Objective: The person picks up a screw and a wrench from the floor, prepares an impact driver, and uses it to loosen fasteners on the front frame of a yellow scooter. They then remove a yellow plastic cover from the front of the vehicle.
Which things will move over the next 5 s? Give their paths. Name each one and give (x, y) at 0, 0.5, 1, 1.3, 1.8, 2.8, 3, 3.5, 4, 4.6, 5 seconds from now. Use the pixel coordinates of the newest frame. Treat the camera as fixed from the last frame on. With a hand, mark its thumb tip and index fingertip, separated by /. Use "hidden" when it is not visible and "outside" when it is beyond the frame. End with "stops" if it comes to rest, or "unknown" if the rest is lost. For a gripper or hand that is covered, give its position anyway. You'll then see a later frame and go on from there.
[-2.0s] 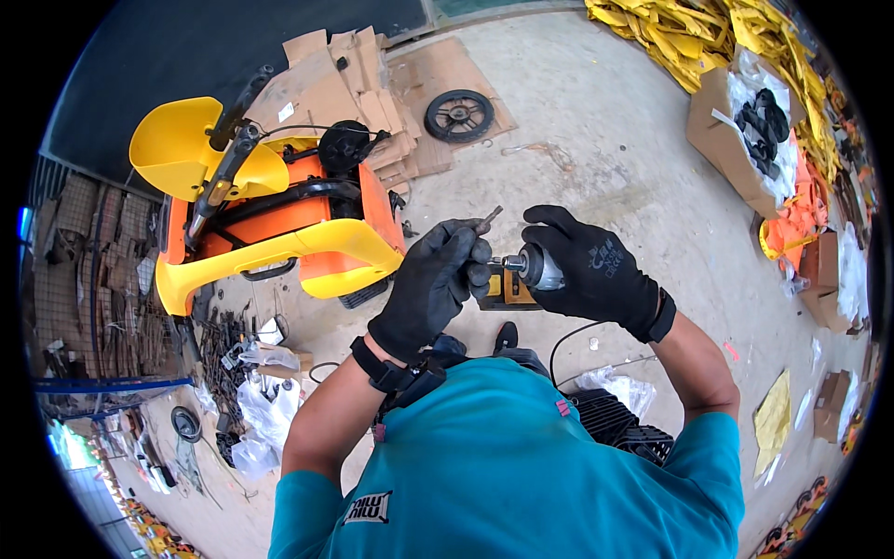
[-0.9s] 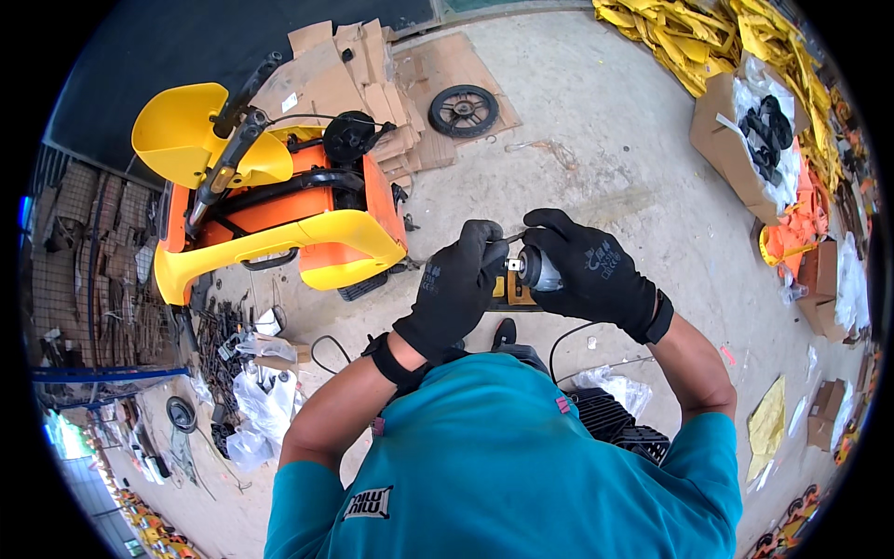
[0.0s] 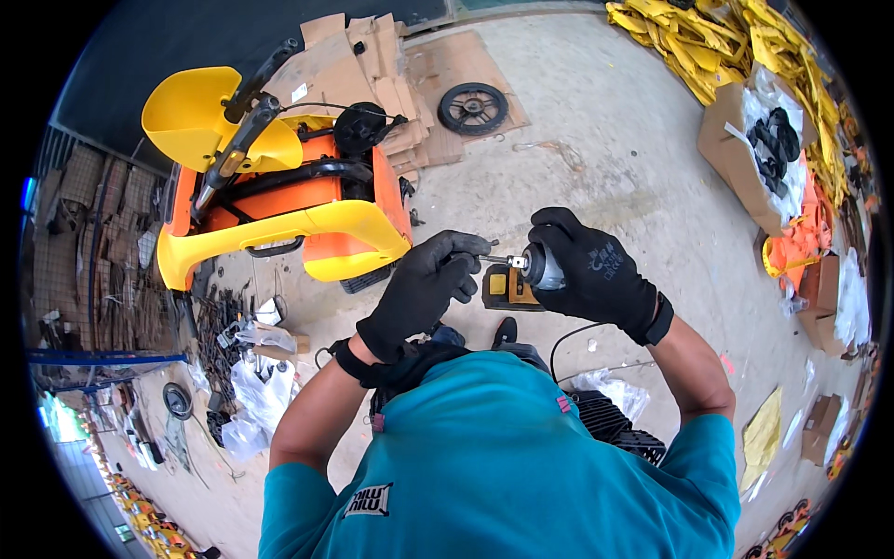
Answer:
yellow and black cordless impact driver: (528, 274) (520, 272) (498, 278) (488, 272) (468, 288) (375, 378) (349, 353) (273, 341) (298, 298) (322, 279) (312, 275)
short metal screwdriver bit: (496, 260) (489, 260) (490, 239) (473, 231) (440, 251) (357, 364) (317, 378) (232, 341) (254, 271) (271, 231) (276, 205)
thin dark driver bit: (492, 243) (353, 319) (286, 357) hidden hidden hidden hidden hidden hidden hidden hidden
left hand: (469, 263)/(483, 249) (468, 264)/(479, 252) (292, 375)/(293, 363) (424, 444)/(427, 442) (489, 433)/(493, 432) (388, 390)/(348, 360) (386, 375)/(356, 332) (314, 356)/(302, 334) (299, 343)/(302, 312) (316, 326)/(322, 296) (296, 327)/(312, 307)
right hand: (542, 290)/(539, 238) (536, 283)/(531, 235) (516, 262)/(500, 228) (509, 251)/(480, 224) (475, 261)/(444, 247) (392, 360)/(324, 340) (352, 375)/(283, 338) (260, 368)/(217, 300) (405, 245)/(408, 211) (422, 271)/(423, 252) (316, 333)/(333, 282)

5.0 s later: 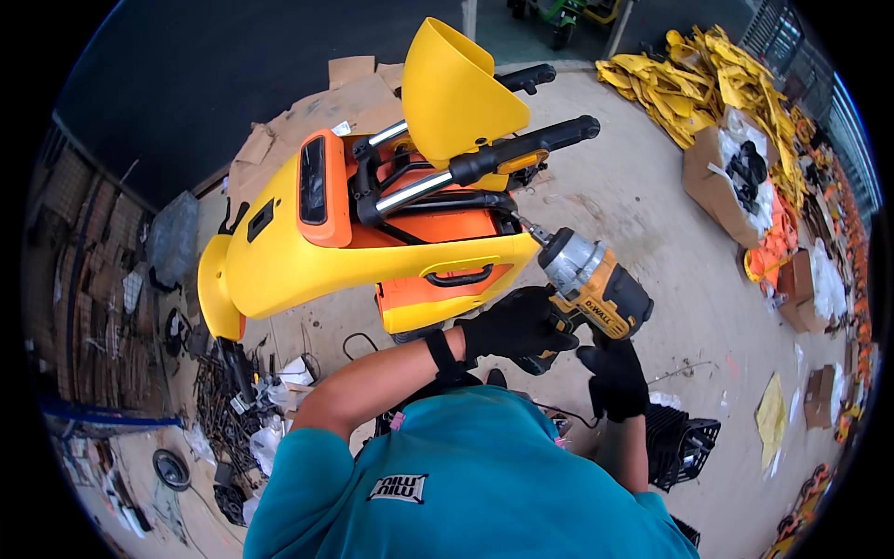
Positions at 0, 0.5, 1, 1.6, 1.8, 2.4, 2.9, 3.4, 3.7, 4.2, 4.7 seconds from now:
yellow and black cordless impact driver: (590, 289) (558, 328) (574, 324) (590, 322) (601, 316) (608, 313) (611, 308) (612, 307) (613, 310) (581, 306) (560, 305)
short metal screwdriver bit: (524, 222) (514, 236) (532, 236) (536, 244) (550, 240) (564, 237) (560, 230) (556, 230) (557, 237) (529, 232) (515, 236)
left hand: (569, 345)/(573, 324) (509, 374)/(532, 347) (514, 230)/(533, 221) (532, 219)/(544, 223) (532, 246)/(543, 243) (559, 265)/(576, 257) (576, 304)/(588, 272) (584, 319)/(597, 277) (585, 321)/(602, 271) (559, 312)/(576, 272) (532, 221)/(546, 219)
right hand: (573, 350)/(586, 300) (510, 350)/(533, 305) (536, 343)/(550, 310) (551, 347)/(565, 308) (560, 337)/(573, 302) (569, 333)/(579, 306) (571, 330)/(580, 298) (573, 335)/(584, 300) (571, 341)/(579, 304) (551, 335)/(562, 294) (527, 332)/(540, 299)

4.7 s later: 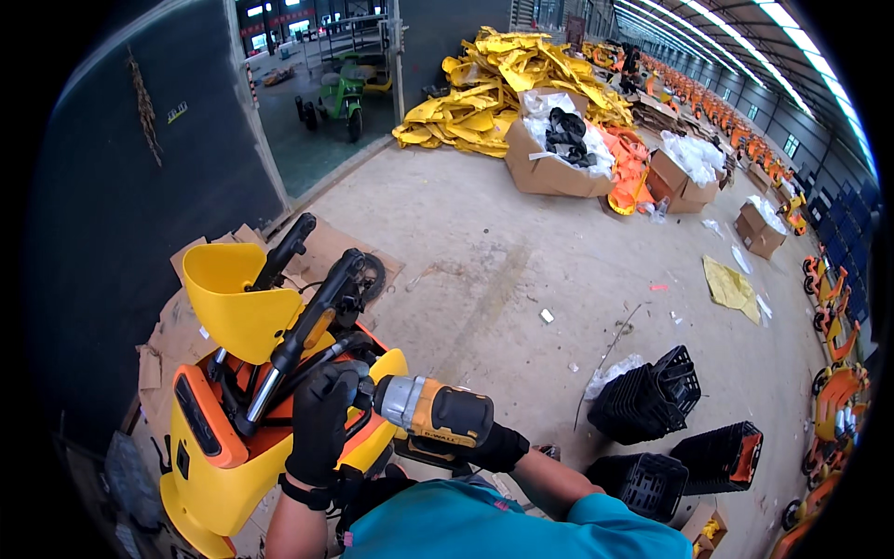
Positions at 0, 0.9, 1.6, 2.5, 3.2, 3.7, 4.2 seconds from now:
left hand: (347, 379)/(360, 367) (344, 377)/(359, 375) (338, 381)/(347, 391) (343, 378)/(352, 393) (342, 384)/(351, 391) stops

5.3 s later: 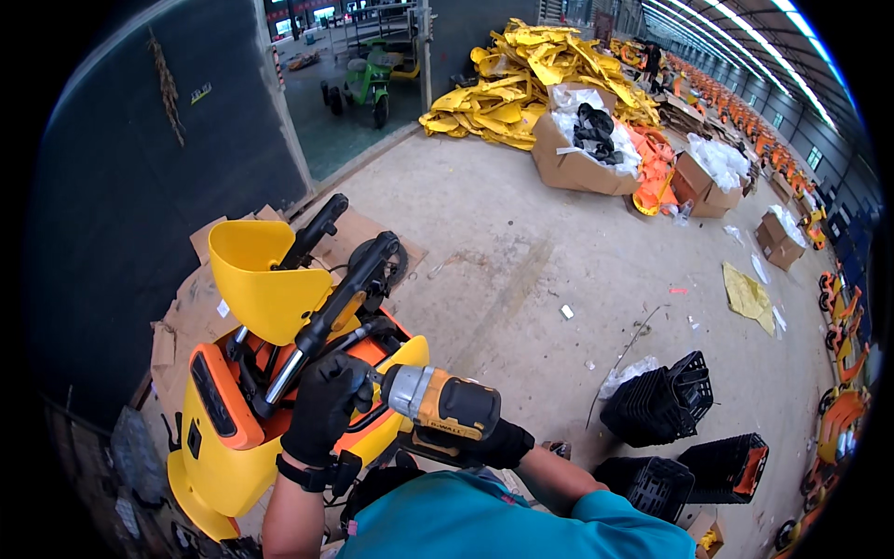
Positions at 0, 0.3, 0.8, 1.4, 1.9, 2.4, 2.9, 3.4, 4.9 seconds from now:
yellow and black cordless impact driver: (439, 404) (456, 393) (430, 377) (394, 366) (386, 363) (384, 362) (376, 366) (376, 367) (389, 366)
short metal screwdriver bit: hidden (379, 350) (360, 334) (330, 314) stops
left hand: (354, 366)/(366, 373) (282, 343)/(299, 340) (288, 324)/(256, 297) (310, 332)/(286, 317) (310, 331)/(282, 315) (310, 333)/(285, 316) (309, 332)/(284, 318) (311, 334)/(282, 315) (271, 343)/(325, 339)
right hand: (429, 440)/(417, 415) (439, 434)/(429, 407) (417, 414)/(412, 386) (382, 400)/(375, 381) (372, 397)/(368, 379) (381, 387)/(374, 358) (378, 392)/(373, 352) (375, 390)/(368, 354) (387, 395)/(379, 358)

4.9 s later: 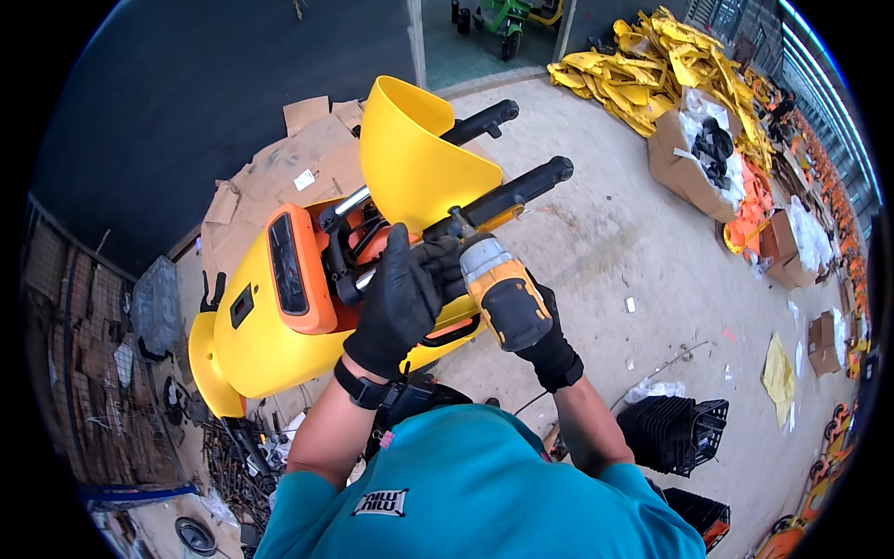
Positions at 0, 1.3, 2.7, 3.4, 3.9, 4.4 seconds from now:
yellow and black cordless impact driver: (503, 291) (549, 317) (525, 327) (525, 334) (531, 337) (529, 342)
short metal screwdriver bit: (457, 215) (510, 242) (493, 261) (492, 269) (497, 270) (494, 277)
left hand: (395, 224)/(456, 240) (462, 233)/(446, 231) (453, 224)/(444, 215) (452, 225)/(450, 209) (450, 231)/(445, 221) (451, 230)/(440, 228)
right hand: (491, 319)/(494, 278) (532, 336)/(534, 303) (518, 357)/(533, 307) (519, 365)/(532, 315) (523, 365)/(535, 319) (521, 373)/(534, 323)

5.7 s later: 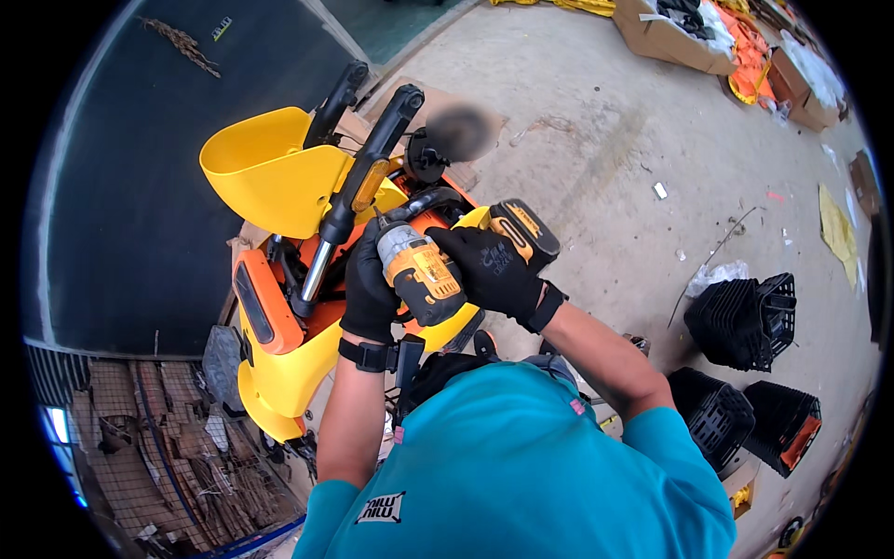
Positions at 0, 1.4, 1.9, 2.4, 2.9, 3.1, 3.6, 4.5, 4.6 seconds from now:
yellow and black cordless impact driver: (426, 271) (416, 262) (412, 266) (419, 264) (420, 264) (420, 261) (424, 265) (451, 277) (466, 274)
short metal screwdriver bit: (377, 214) hidden hidden (372, 209) (375, 211) (375, 207) (375, 209) (400, 220) (415, 219)
left hand: (379, 228)/(405, 220) (371, 225)/(397, 216) (373, 230)/(395, 215) (380, 230)/(398, 216) (396, 245)/(388, 225) (399, 244)/(391, 227) (388, 232)/(392, 216) (374, 215)/(392, 199) (382, 221)/(397, 208)
right hand: (444, 279)/(435, 235) (423, 290)/(418, 250) (421, 286)/(417, 241) (435, 265)/(425, 230) (436, 267)/(427, 235) (437, 266)/(429, 236) (438, 271)/(431, 241) (464, 283)/(455, 243) (476, 289)/(466, 245)

